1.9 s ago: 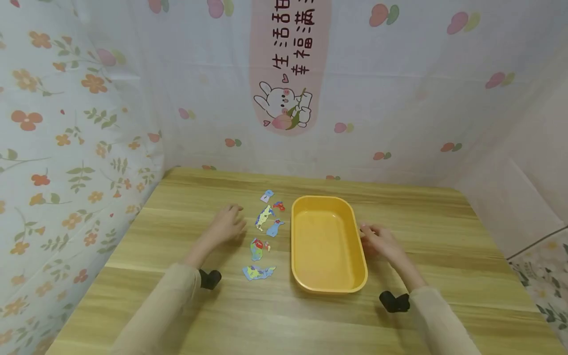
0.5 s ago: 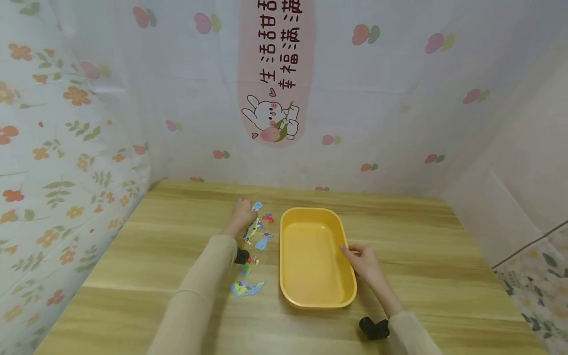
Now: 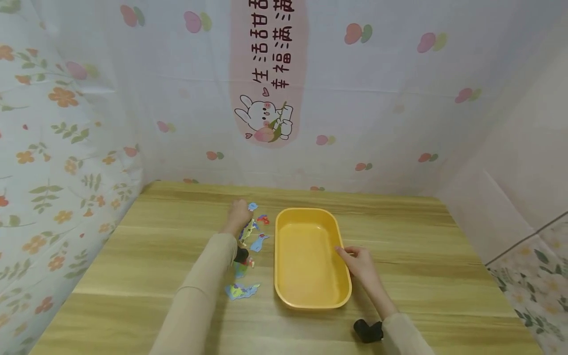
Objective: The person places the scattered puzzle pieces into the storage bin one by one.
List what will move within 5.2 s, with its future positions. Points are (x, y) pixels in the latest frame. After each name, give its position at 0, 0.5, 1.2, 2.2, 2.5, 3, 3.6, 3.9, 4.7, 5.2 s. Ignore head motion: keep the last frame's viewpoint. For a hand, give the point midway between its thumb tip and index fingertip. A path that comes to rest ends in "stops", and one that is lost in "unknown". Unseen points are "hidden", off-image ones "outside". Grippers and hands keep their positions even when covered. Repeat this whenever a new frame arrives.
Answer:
small pale blue and pink puzzle piece: (252, 206) (250, 204) (264, 200) (303, 225) (310, 229) stops
left hand: (251, 215) (249, 209) (265, 202) unknown

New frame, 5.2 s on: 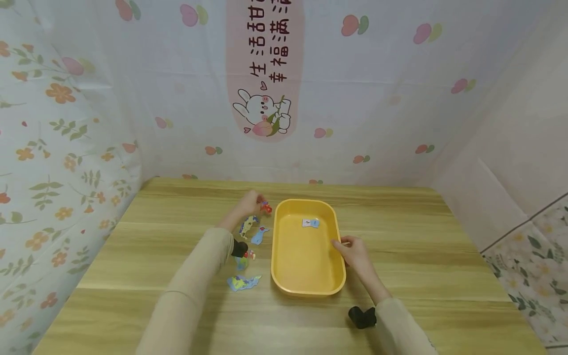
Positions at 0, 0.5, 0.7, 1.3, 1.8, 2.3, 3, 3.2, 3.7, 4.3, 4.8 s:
small red puzzle piece: (266, 207) (279, 198) (288, 202) (294, 218) (293, 225) stops
long yellow puzzle piece: (249, 224) (249, 224) (249, 224) (249, 224) (249, 224) (249, 224) (249, 224) (249, 224) (249, 224) (249, 217) (264, 205)
left hand: (266, 204) (280, 197) (289, 199) (298, 216) (297, 222) (301, 210) (252, 223) (249, 226) (248, 227) (248, 215) (265, 204)

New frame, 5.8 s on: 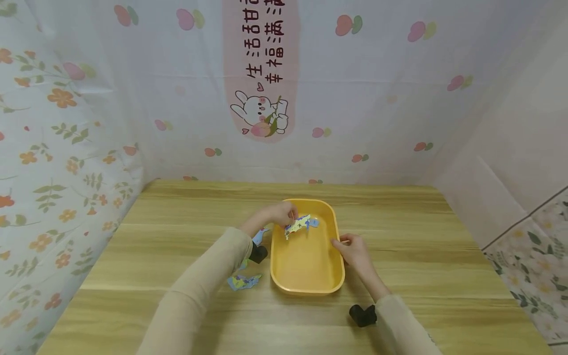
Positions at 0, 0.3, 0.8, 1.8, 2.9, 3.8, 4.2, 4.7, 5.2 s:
long yellow puzzle piece: (298, 225) (297, 232) (298, 236) stops
blue puzzle piece with red dot: (259, 237) (259, 237) (259, 237) (259, 237) (259, 236) (261, 232) (259, 227) (263, 211) (292, 208)
left hand: (300, 223) (298, 230) (298, 234) (299, 212) (260, 240) (255, 234) (258, 228) (263, 213) (292, 210)

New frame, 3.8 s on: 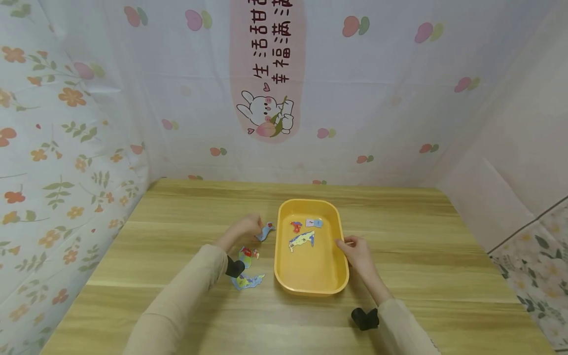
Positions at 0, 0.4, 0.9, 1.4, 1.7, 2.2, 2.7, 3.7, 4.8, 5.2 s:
blue puzzle piece with red dot: (265, 232) (263, 227) (268, 210) (296, 209) (309, 216) (315, 223) (319, 233) (320, 244) stops
left hand: (259, 233) (262, 228) (268, 213) (297, 210) (309, 216) (312, 226) (321, 231) (325, 237) (309, 214) (285, 211)

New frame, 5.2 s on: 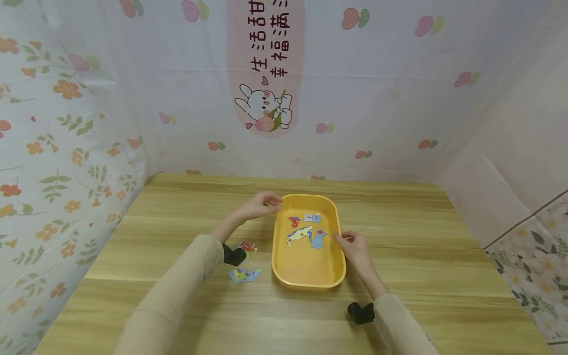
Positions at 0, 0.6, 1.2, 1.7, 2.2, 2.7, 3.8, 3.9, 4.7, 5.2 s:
green, blue and red puzzle piece: (245, 249) (245, 249) (243, 252) (245, 250) (241, 247) (248, 234) (295, 242) (295, 244) (297, 250) (296, 250)
left hand: (283, 207) (250, 238) (245, 253) (245, 251) (240, 243) (246, 229) (299, 235) (299, 237) (300, 241) (299, 229)

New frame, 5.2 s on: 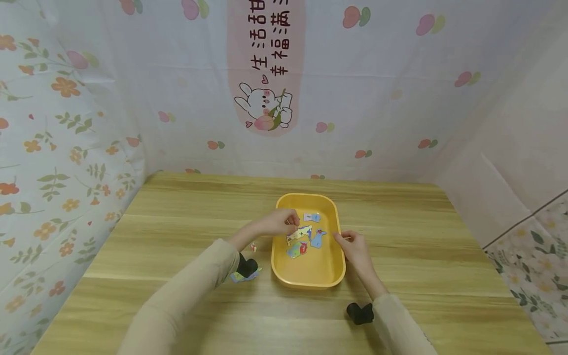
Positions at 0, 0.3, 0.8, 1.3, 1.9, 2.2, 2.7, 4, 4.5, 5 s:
tiny pink and yellow puzzle piece: (254, 248) (254, 248) (254, 248) (252, 248) (252, 238) (257, 227) (279, 223) (319, 248) stops
left hand: (299, 229) (284, 219) (261, 237) (255, 250) (255, 239) (260, 230) (281, 226) (320, 248) (320, 247) (316, 232)

